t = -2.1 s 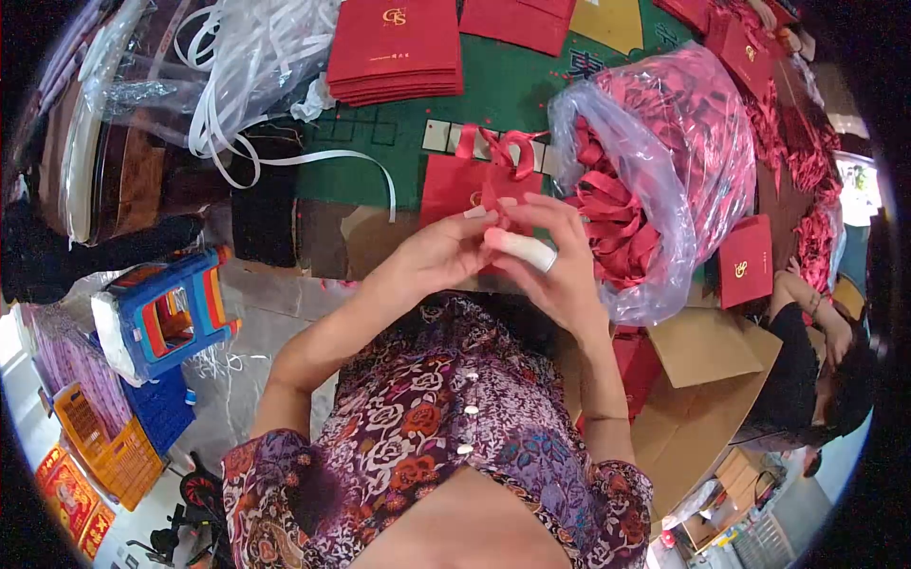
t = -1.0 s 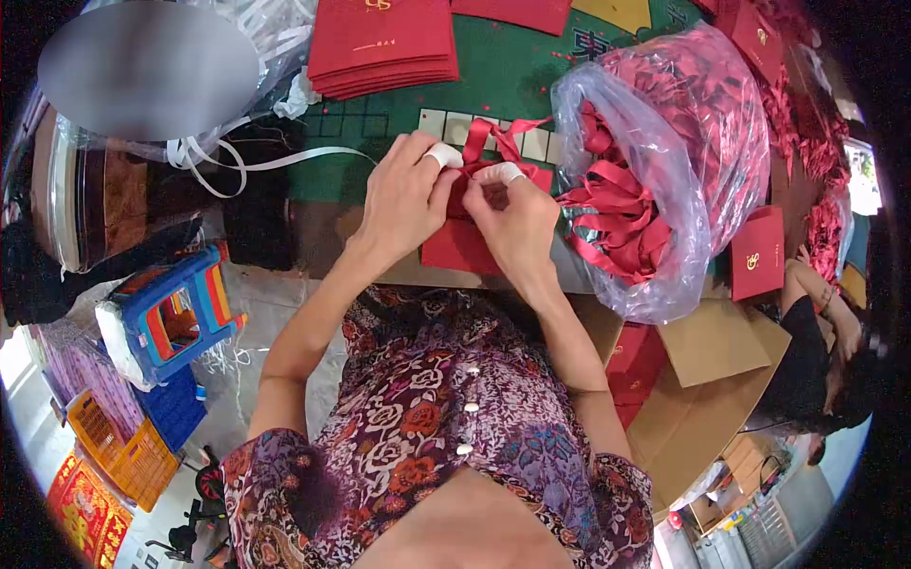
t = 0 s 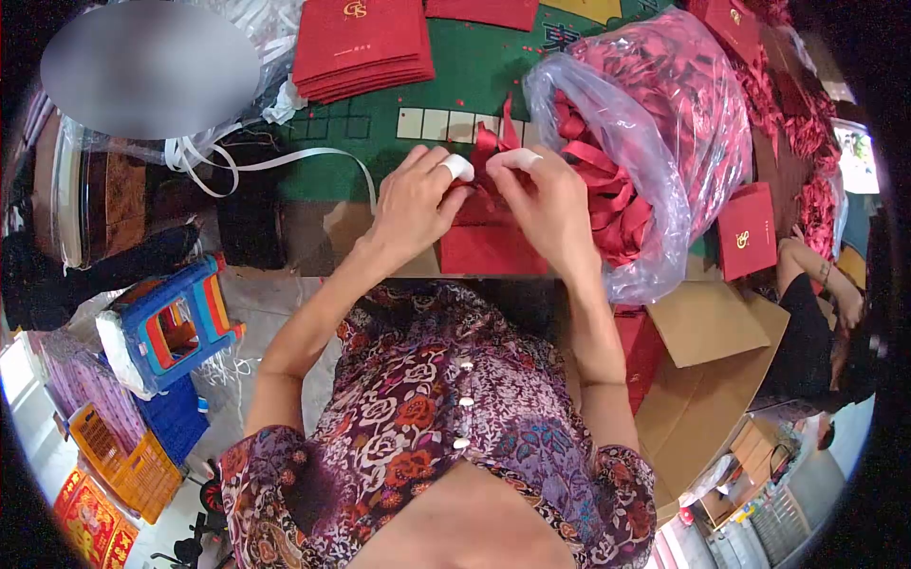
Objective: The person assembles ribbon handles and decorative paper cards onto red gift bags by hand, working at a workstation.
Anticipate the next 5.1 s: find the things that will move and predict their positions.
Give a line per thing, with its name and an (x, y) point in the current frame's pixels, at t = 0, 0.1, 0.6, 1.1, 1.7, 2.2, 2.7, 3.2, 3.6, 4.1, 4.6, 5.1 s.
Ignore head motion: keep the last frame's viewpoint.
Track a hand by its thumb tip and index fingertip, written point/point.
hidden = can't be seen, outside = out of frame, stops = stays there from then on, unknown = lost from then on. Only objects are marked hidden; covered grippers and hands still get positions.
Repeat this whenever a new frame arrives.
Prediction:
red gift bag with gold logo: (491, 228) (497, 234) (498, 237) (492, 237) (492, 234) (492, 232) (491, 215) (483, 222) (476, 118) outside outside outside
red gift bag with gold logo: (359, 26) (359, 26) (359, 26) (359, 26) (359, 26) (359, 26) (359, 26) (359, 26) (359, 26) (359, 26) (372, 31) (414, 113)
red satin ribbon: (495, 202) (502, 215) (522, 228) (515, 200) (500, 204) (502, 223) (517, 209) (498, 171) (497, 54) outside outside hidden
left hand: (462, 190)/(460, 177) (472, 198)/(470, 185) (474, 206)/(469, 188) (463, 182)/(456, 162) (464, 165)/(458, 144) (493, 176)/(488, 164) (479, 169)/(452, 125) (461, 232)/(438, 172) (422, 92)/(415, 54) outside outside (427, 76)/(422, 64)
right hand: (502, 168)/(505, 159) (498, 170)/(499, 164) (486, 186)/(488, 187) (537, 115)/(528, 120) (531, 172)/(538, 167) (508, 165)/(501, 156) (524, 155)/(516, 150) (537, 70)/(520, 73) (578, 153)/(588, 123) (552, 204)/(552, 181) (543, 198)/(545, 185) (485, 273)/(486, 256)

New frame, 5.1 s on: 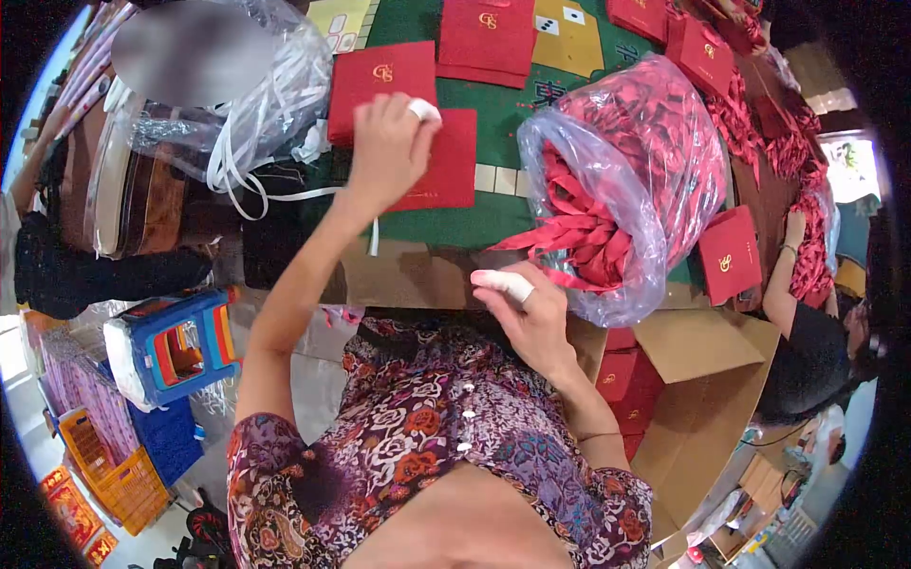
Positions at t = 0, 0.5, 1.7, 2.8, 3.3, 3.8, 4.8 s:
red gift bag with gold logo: (424, 159) (453, 203) (474, 241) (456, 242) (450, 251) (467, 242) (457, 232)
red satin ribbon: (530, 242) (542, 235) (564, 275) (524, 246) (510, 242) (501, 231) (479, 205)
left hand: (435, 129)/(431, 119) (455, 189)/(448, 152) (476, 213)/(482, 195) (479, 223)/(483, 217) (462, 219)/(456, 202) (478, 218)/(471, 195) (437, 233)/(438, 224)
right hand: (481, 293)/(481, 277) (490, 260)/(489, 250) (494, 206)/(502, 202) (498, 214)/(496, 220) (514, 216)/(522, 201) (486, 196)/(488, 196) (477, 256)/(473, 249)

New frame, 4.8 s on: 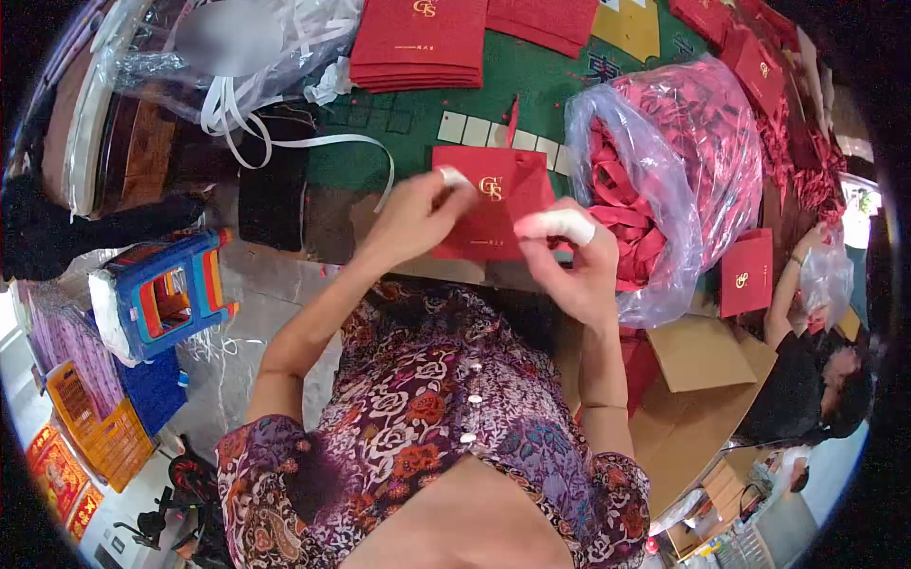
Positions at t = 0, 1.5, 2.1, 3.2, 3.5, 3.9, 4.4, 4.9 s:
red gift bag with gold logo: (488, 203) (494, 216) (512, 231) (510, 237) (508, 237) (507, 236) (507, 234) (517, 231)
red satin ribbon: (532, 185) (503, 183) (544, 245) (508, 210) (509, 212) (515, 210) (513, 207) (527, 184)
left hand: (467, 201)/(467, 191) (473, 179)/(473, 166) (490, 197)/(492, 187) (498, 149)/(492, 125) (489, 149)/(486, 130) (505, 151)/(503, 140) (513, 155)/(508, 144) (482, 222)/(492, 168)
right hand: (520, 242)/(519, 234) (512, 171)/(516, 161) (509, 186)/(513, 185) (502, 157)/(506, 146) (520, 142)/(524, 138) (519, 140)/(514, 135) (523, 136)/(520, 139) (564, 88)/(559, 95)

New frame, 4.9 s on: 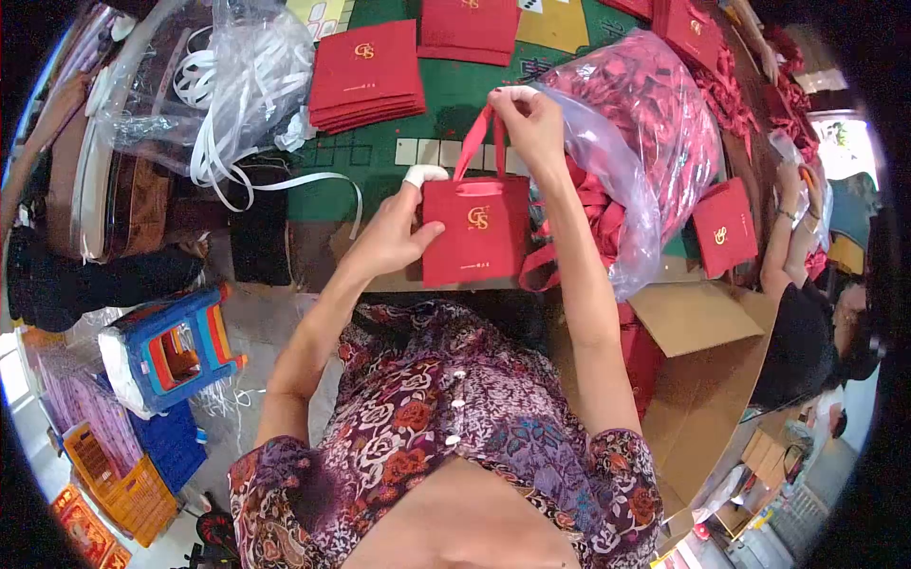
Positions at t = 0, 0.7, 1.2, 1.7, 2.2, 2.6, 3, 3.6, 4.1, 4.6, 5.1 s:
red gift bag with gold logo: (477, 230) (441, 208) (442, 210) (451, 223) (456, 227) (462, 227) (464, 226) (463, 231) (460, 232) (444, 217) (441, 205)
red satin ribbon: (480, 188) (435, 143) (468, 145) (459, 152) (451, 152) (454, 152) (452, 151) (463, 155) (474, 161) (472, 153) (434, 140)
red satin ribbon: hidden hidden (557, 204) (557, 200) (556, 194) (558, 193) (562, 192) (491, 204) (505, 214) (494, 198) (483, 199)
left hand: (442, 228)/(442, 179) (448, 204)/(432, 144) (450, 194)/(450, 167) (453, 199)/(452, 168) (458, 202)/(458, 176) (459, 201)/(466, 182) (462, 194)/(462, 177) (466, 201)/(469, 191) (490, 219)/(479, 202) (465, 178)/(448, 171) (489, 228)/(488, 199)
right hand: (493, 94)/(493, 102) (435, 261)/(451, 187) (506, 230)/(511, 212) (521, 208)/(525, 201) (479, 196)/(490, 198) (479, 195)/(488, 194) (481, 194)/(488, 187) (497, 184)/(501, 178) (492, 166)/(493, 167) (508, 215)/(519, 204) (478, 164)/(474, 170)

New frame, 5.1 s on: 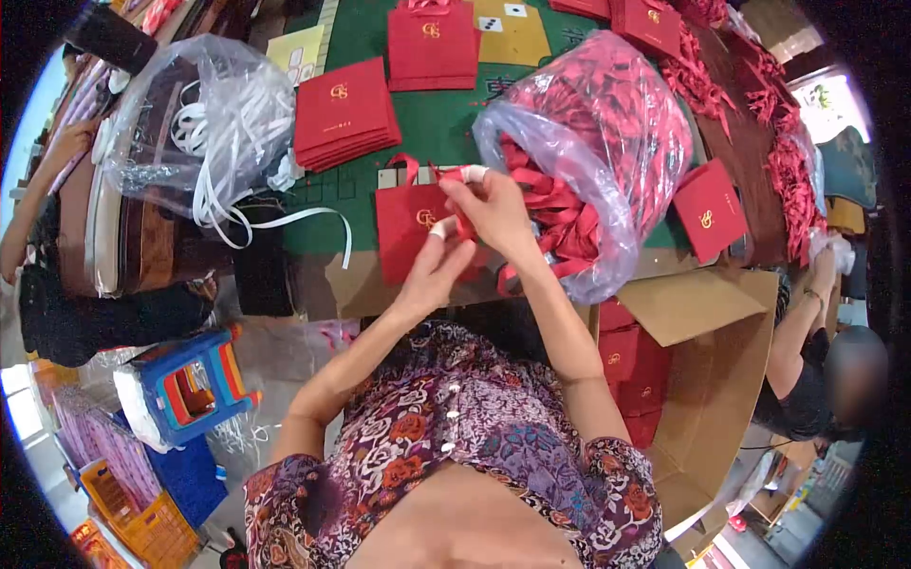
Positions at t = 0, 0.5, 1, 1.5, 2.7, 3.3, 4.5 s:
red gift bag with gold logo: (420, 232) (420, 232) (420, 232) (420, 238) (439, 235) (440, 234) (461, 247)
red satin ribbon: (410, 168) (410, 168) (410, 168) (411, 171) (438, 163) (440, 163) hidden
red satin ribbon: (458, 216) (444, 228) (470, 216) (474, 197) (480, 192) (487, 195) (475, 237)
left hand: (466, 242)/(464, 216) (427, 222)/(444, 220) (429, 239)/(439, 252) (392, 205)/(390, 191) (400, 206)/(399, 199) (408, 212)/(408, 201) (409, 199)/(406, 188)
right hand: (448, 184)/(447, 190) (455, 258)/(444, 229) (467, 260)/(459, 242) (419, 207)/(424, 204) (415, 212)/(425, 208) (424, 212)/(428, 205) (460, 156)/(464, 158)

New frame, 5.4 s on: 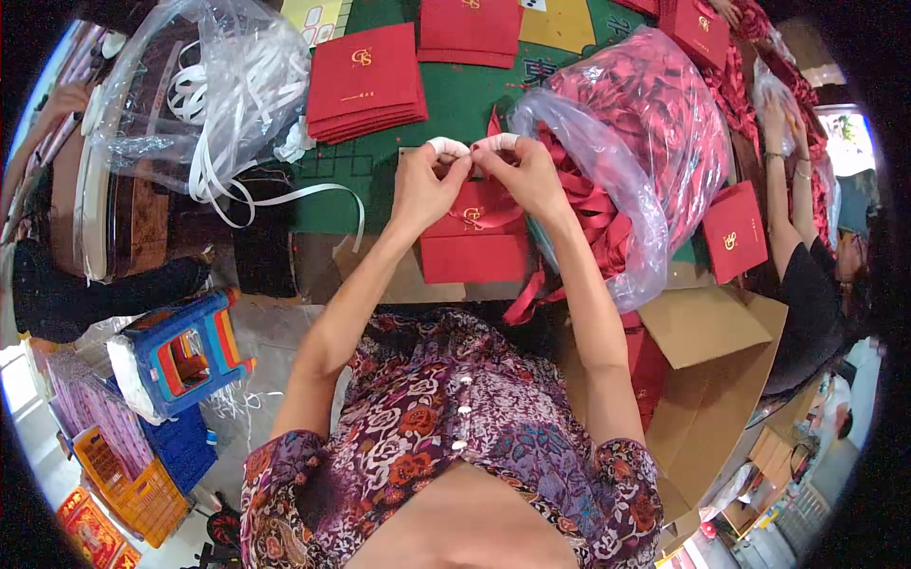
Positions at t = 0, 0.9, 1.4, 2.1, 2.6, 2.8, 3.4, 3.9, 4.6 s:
red gift bag with gold logo: (473, 232) (468, 221) (490, 20) (473, 6) stops
red gift bag with gold logo: (363, 73) (363, 73) (363, 73) (363, 73) (363, 73) (363, 73) (374, 75) (393, 165) (448, 224)
red satin ribbon: (492, 220) (479, 170) outside outside outside outside outside hidden hidden
red satin ribbon: (525, 300) (525, 300) (525, 300) (514, 313) (483, 121) (432, 129) (420, 139) (469, 279) (486, 278)
left hand: (467, 161)/(465, 160) (446, 224)/(432, 167) outside (372, 30)/(368, 5) (341, 59)/(333, 34) (346, 50)/(339, 31) (371, 42)/(359, 27) (361, 116)/(357, 111) (456, 195)/(437, 172)
right hand: (477, 155)/(473, 154) (526, 99)/(527, 88) (553, 234)/(549, 217) (521, 295)/(533, 276) (532, 105)/(533, 88) (500, 144)/(496, 131) (464, 144)/(466, 128) (490, 277)/(488, 266) (516, 206)/(519, 200)

